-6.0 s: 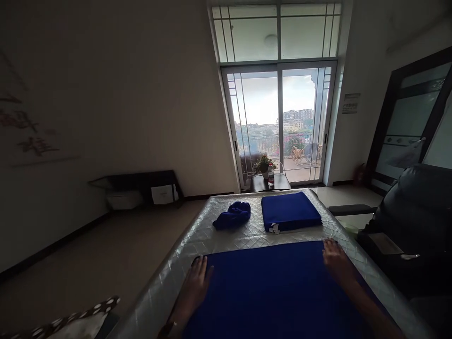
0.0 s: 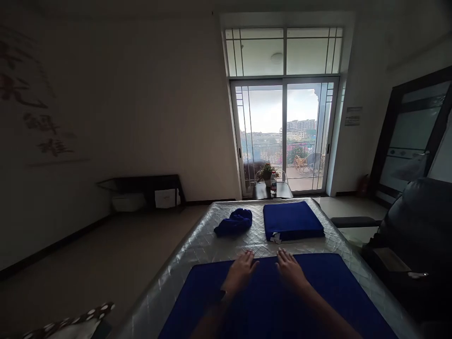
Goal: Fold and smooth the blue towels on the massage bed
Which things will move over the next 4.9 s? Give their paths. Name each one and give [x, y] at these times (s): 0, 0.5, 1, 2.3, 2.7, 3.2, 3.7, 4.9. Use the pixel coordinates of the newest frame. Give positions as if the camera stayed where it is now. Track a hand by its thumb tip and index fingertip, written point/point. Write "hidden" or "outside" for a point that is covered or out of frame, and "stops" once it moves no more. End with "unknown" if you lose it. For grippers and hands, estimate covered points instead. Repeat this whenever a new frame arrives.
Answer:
left hand: [255, 263]/[253, 254] [229, 272]/[229, 262] [211, 268]/[204, 262] [223, 265]/[215, 257] [276, 273]/[270, 260] [212, 272]/[207, 261] [226, 266]/[220, 256] [244, 308]/[242, 283]
right hand: [279, 265]/[278, 253] [304, 267]/[304, 255] [330, 263]/[333, 253] [322, 259]/[325, 250] [270, 274]/[269, 260] [335, 260]/[330, 257] unknown

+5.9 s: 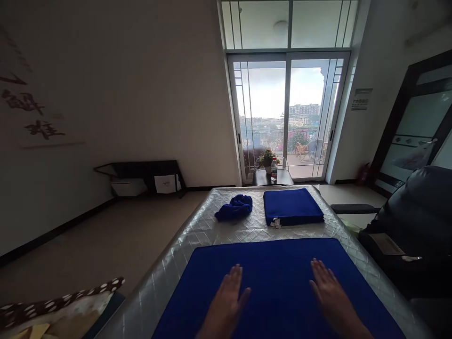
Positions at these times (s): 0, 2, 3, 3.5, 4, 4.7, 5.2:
left hand: [235, 295]/[229, 272] [208, 256]/[210, 246] [276, 254]/[275, 243] [212, 258]/[212, 247] [218, 253]/[214, 244] [247, 256]/[246, 245] [208, 257]/[205, 246]

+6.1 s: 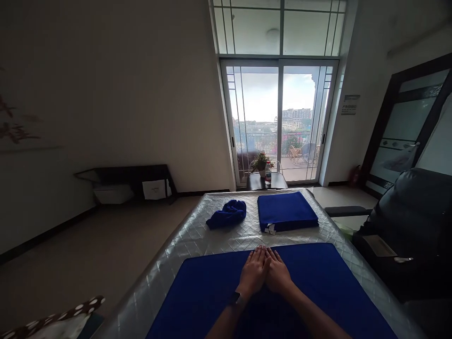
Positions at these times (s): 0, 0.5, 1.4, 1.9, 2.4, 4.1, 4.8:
left hand: [269, 261]/[267, 248] [204, 266]/[200, 256] [270, 264]/[266, 250] [207, 268]/[203, 257] [221, 260]/[214, 249] [255, 259]/[251, 247] [233, 265]/[229, 254]

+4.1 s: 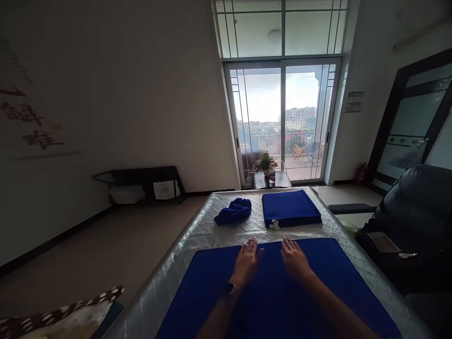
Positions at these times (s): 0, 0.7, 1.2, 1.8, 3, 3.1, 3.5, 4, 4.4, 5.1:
left hand: [260, 252]/[256, 241] [240, 257]/[236, 248] [208, 259]/[201, 251] [275, 264]/[272, 250] [211, 279]/[203, 264] [233, 279]/[228, 261] [256, 298]/[253, 274] [189, 314]/[192, 288] [277, 306]/[275, 278] [208, 298]/[204, 277]
right hand: [284, 252]/[282, 241] [297, 251]/[297, 242] [331, 245]/[331, 238] [266, 271]/[263, 253] [326, 264]/[326, 252] [301, 269]/[301, 254] [281, 287]/[282, 268] [349, 291]/[349, 274] [272, 299]/[271, 278] [333, 286]/[329, 269]

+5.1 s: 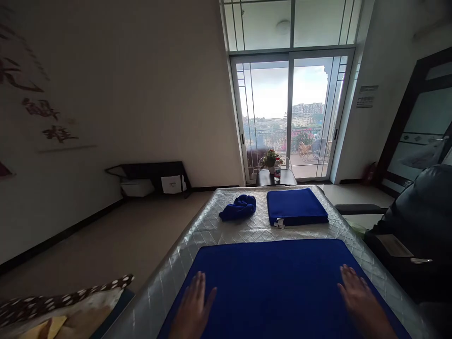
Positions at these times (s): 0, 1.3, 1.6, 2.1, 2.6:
left hand: [213, 292]/[209, 271] [238, 260]/[229, 252] [275, 255]/[270, 243] [250, 253]/[245, 242] [215, 252]/[206, 244]
right hand: [340, 288]/[336, 270] [307, 259]/[304, 247] [273, 256]/[270, 244] [293, 252]/[294, 241] [329, 249]/[331, 238]

